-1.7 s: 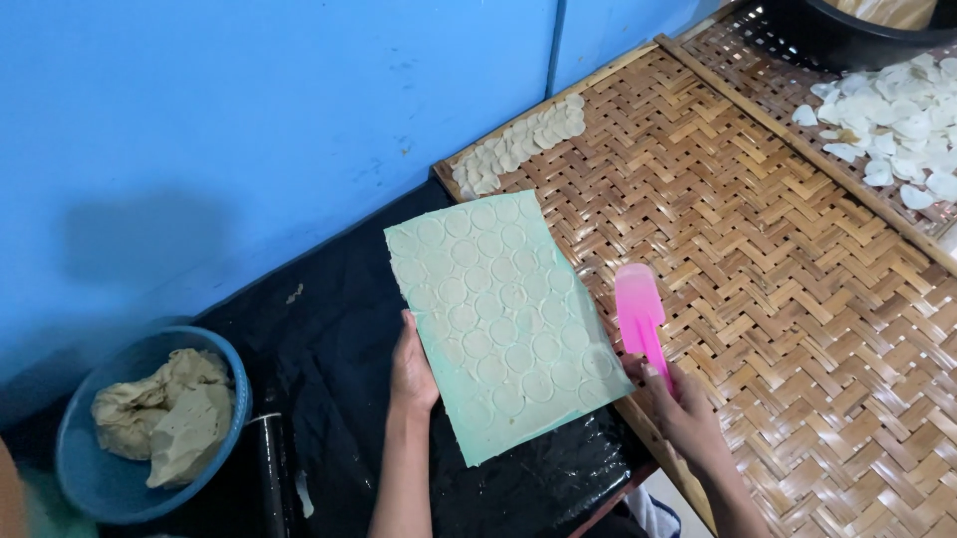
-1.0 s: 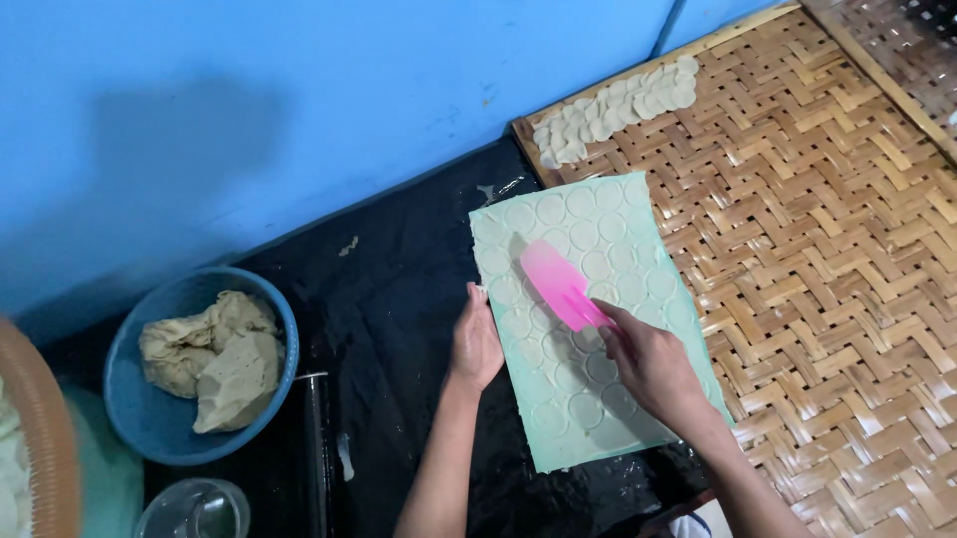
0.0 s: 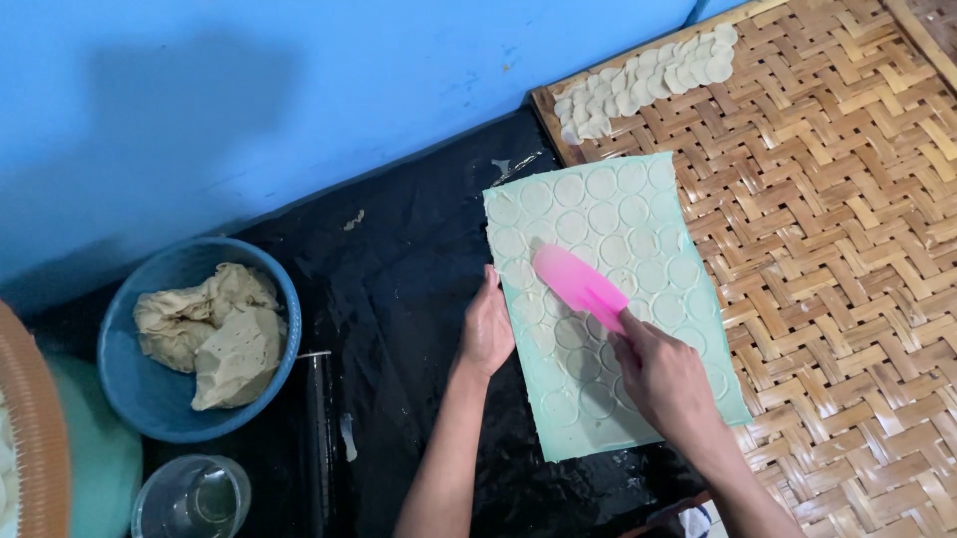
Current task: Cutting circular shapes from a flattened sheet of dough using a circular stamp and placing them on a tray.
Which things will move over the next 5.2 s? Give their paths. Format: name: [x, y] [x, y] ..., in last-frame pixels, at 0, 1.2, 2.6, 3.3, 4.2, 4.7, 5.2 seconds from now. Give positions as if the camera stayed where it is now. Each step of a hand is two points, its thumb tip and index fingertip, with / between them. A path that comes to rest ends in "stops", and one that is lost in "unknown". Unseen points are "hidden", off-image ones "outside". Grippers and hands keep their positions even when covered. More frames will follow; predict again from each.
pink plastic spatula: [585, 288] [576, 293] [562, 293] [560, 290] [660, 134] [677, 120] [580, 259]
round dough piece: [517, 273] [517, 273] [511, 269] [512, 266] [626, 111] [624, 110] hidden
left hand: [485, 268]/[521, 246] [478, 266]/[521, 246] [460, 265]/[518, 247] stops
right hand: [614, 339]/[617, 313] [606, 335]/[610, 325] [593, 330]/[588, 327] [587, 323]/[580, 327] [682, 161]/[689, 159] [702, 170]/[701, 152] [628, 323]/[624, 298]

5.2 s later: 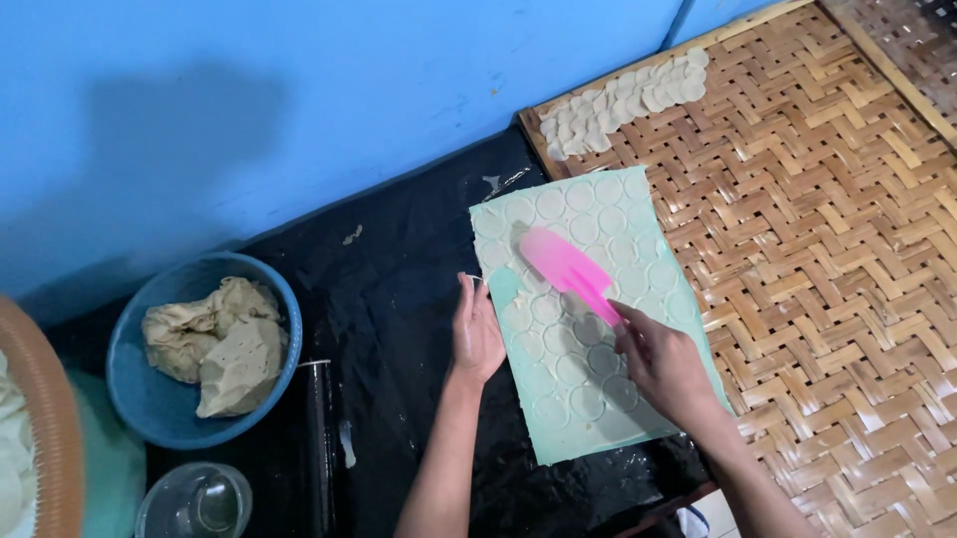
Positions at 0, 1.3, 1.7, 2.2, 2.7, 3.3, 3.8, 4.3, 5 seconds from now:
pink plastic spatula: [570, 271] [552, 269] [539, 271] [548, 272] [562, 294] [573, 293] [666, 151] [658, 147] [547, 273]
round dough piece: [493, 254] [493, 254] [491, 250] [498, 249] [506, 274] [519, 270] [627, 125] [599, 133] [599, 133]
left hand: [457, 274]/[508, 259] [458, 273]/[507, 258] [457, 275]/[509, 258] [468, 274]/[510, 259] [487, 272]/[504, 258] [488, 271]/[504, 258] [491, 275]/[514, 258] [491, 276]/[514, 260] [512, 284]/[511, 261]
right hand: [617, 332]/[613, 307] [600, 317]/[592, 296] [593, 315]/[579, 300] [603, 318]/[587, 305] [619, 338]/[605, 322] [631, 341]/[615, 327] [703, 202]/[699, 188] [695, 184]/[694, 175] [612, 307]/[595, 284]

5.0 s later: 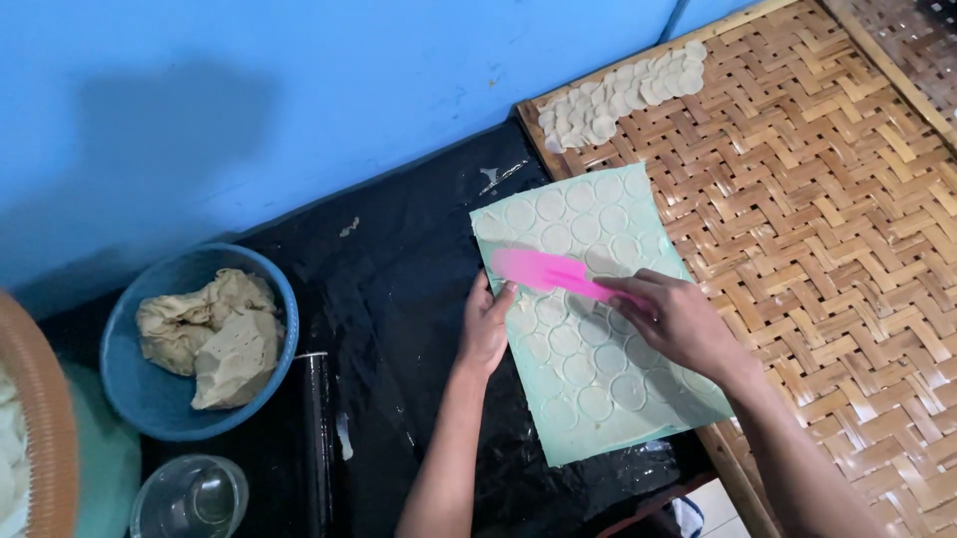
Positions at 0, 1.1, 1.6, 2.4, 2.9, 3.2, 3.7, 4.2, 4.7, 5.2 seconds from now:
pink plastic spatula: [549, 272] [573, 237] [552, 243] [542, 239] [540, 245] [593, 201] [659, 136] [667, 137] [583, 251] [579, 235]
round dough piece: [490, 224] [490, 224] [490, 224] [490, 224] [495, 228] [543, 178] [625, 115] [623, 109] hidden hidden
left hand: [514, 282]/[511, 259] [470, 271]/[505, 256] [472, 271]/[508, 257] [473, 273]/[509, 258] [465, 274]/[507, 259] stops
right hand: [615, 307]/[598, 283] [630, 290]/[621, 261] [603, 295]/[594, 264] [592, 285]/[583, 260] [599, 290]/[586, 270] [647, 260]/[634, 239] [690, 182]/[691, 167] [698, 185]/[696, 161] [631, 310]/[628, 281] [619, 292]/[618, 263]

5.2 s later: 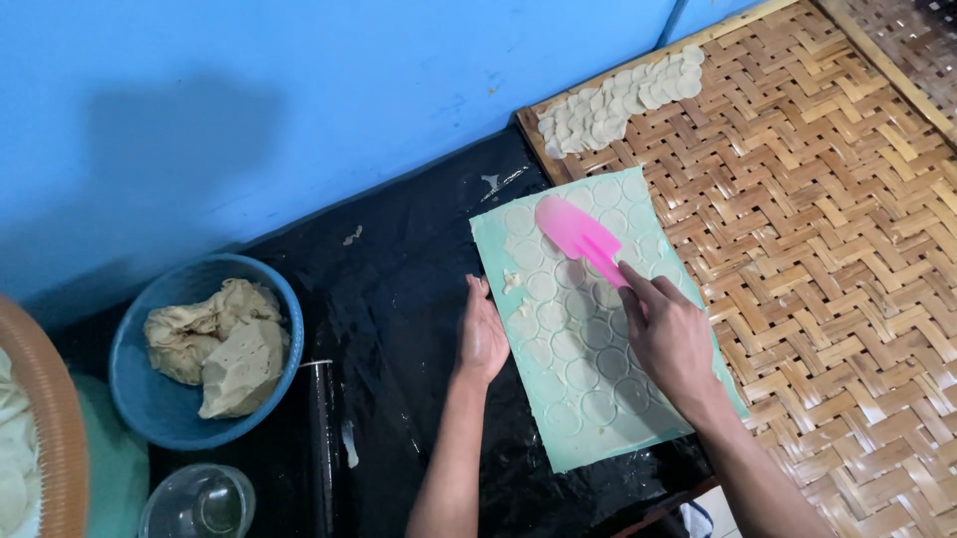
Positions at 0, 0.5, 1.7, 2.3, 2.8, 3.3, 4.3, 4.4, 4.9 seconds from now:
pink plastic spatula: [582, 238] [571, 236] [673, 132] [681, 136] [611, 231] [601, 236] [661, 166] [686, 143] [680, 132]
round dough piece: [519, 220] [519, 220] [643, 111] [635, 112] hidden hidden hidden hidden hidden
round dough piece: [551, 209] [551, 209] [551, 209] [551, 209] [551, 209] [551, 209] [630, 131] [658, 108] [653, 98]
right hand: [623, 294]/[621, 265] [614, 287]/[610, 260] [704, 174]/[706, 164] [709, 202]/[709, 174] [649, 292]/[651, 265] [642, 292]/[640, 267] [695, 232]/[690, 215] [709, 206]/[710, 193] [701, 180]/[705, 164]

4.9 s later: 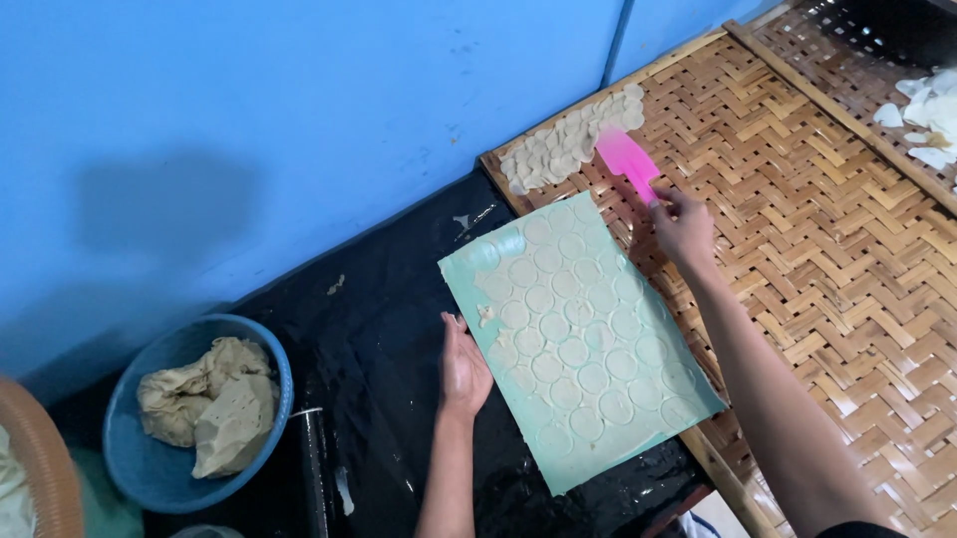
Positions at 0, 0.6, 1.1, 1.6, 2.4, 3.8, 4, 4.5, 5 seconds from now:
pink plastic spatula: [630, 161] [631, 160] [593, 250] [587, 257] [585, 230] [650, 153] [605, 198] [599, 273] [589, 277]
round dough piece: [537, 229] [537, 229] [537, 229] [537, 229] [542, 199] [627, 127] hidden hidden hidden
right hand: [654, 203]/[656, 188] [657, 221]/[659, 191] [629, 307]/[627, 279] [629, 312]/[627, 284] [631, 287]/[621, 272] [672, 215]/[677, 178] [642, 253]/[640, 229] [643, 324]/[638, 299] [635, 318]/[630, 302]

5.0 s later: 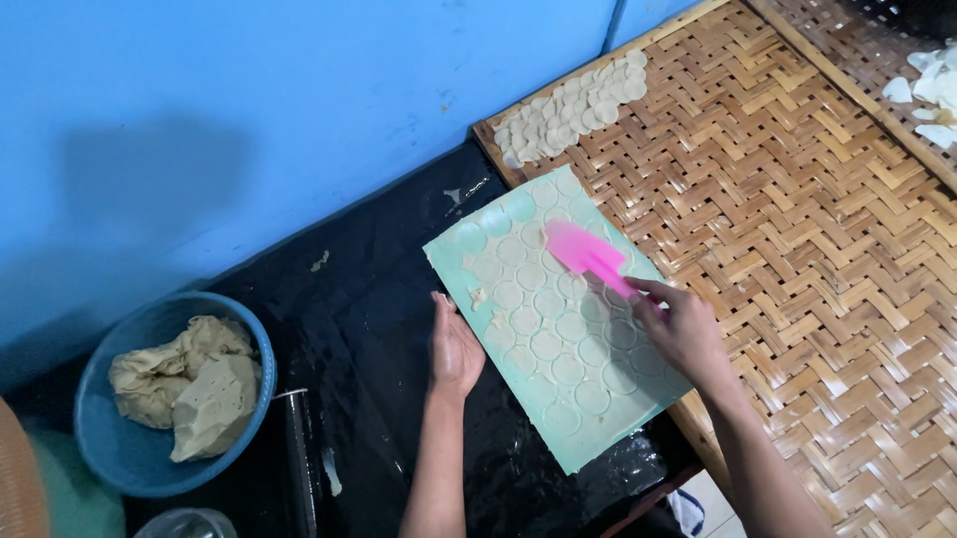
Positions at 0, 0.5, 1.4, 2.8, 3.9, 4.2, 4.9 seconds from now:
pink plastic spatula: [588, 256] [576, 251] [574, 249] [659, 150] [660, 122] [565, 247] [571, 265]
round dough piece: [535, 236] [529, 230] [533, 227] [628, 120] [627, 94] hidden hidden
right hand: [633, 298]/[628, 282] [629, 301]/[619, 282] [621, 295]/[615, 276] [681, 203]/[680, 189] [683, 183]/[685, 153] [620, 292]/[615, 271] [618, 310]/[615, 286]

